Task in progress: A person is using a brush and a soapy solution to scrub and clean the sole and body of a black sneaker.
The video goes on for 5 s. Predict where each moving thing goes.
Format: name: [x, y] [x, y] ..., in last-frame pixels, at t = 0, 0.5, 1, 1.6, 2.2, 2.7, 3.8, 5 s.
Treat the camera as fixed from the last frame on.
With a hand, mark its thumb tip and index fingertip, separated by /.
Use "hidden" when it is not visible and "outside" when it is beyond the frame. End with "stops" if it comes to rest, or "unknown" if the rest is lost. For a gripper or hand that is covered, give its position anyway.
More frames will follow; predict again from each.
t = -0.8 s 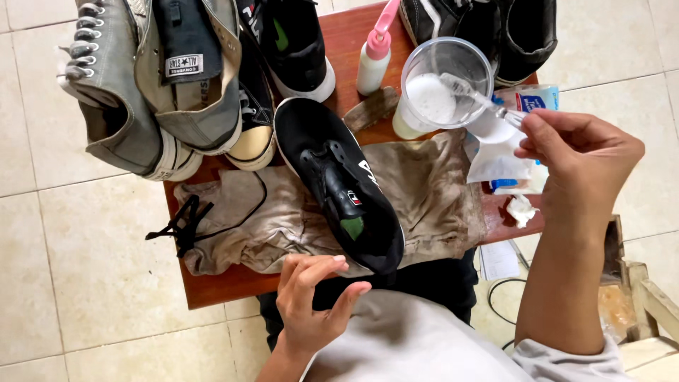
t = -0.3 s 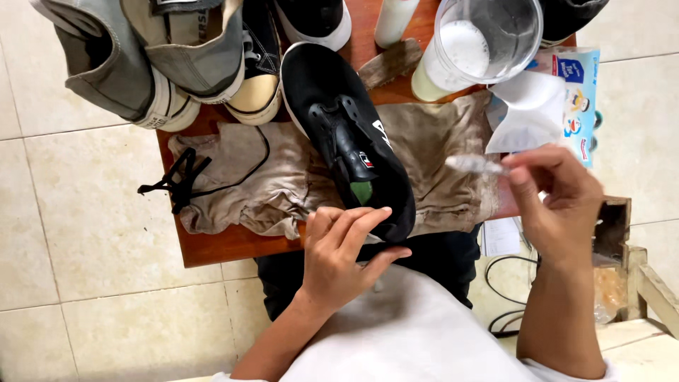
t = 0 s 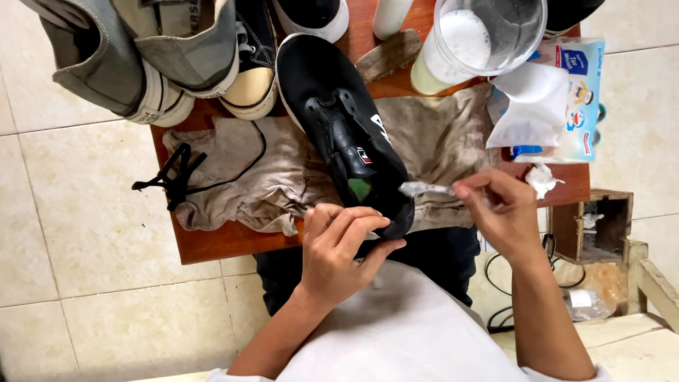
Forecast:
clear plastic toothbrush: [448, 191] [446, 169] [437, 149] [447, 169] [446, 213] [435, 216] [344, 239] [340, 232]
left hand: [400, 236]/[388, 222] [403, 234]/[385, 225] [403, 236]/[385, 227] [401, 234]/[382, 224] [400, 233]/[379, 222] [399, 235]/[378, 223] [341, 267]/[348, 274] [330, 249]/[332, 236]
right hand: [455, 189]/[456, 188] [456, 164]/[462, 162] [452, 142]/[463, 145] [462, 165]/[470, 174] [459, 199]/[480, 217] [447, 202]/[481, 221] [406, 256]/[425, 239] [398, 233]/[407, 221]

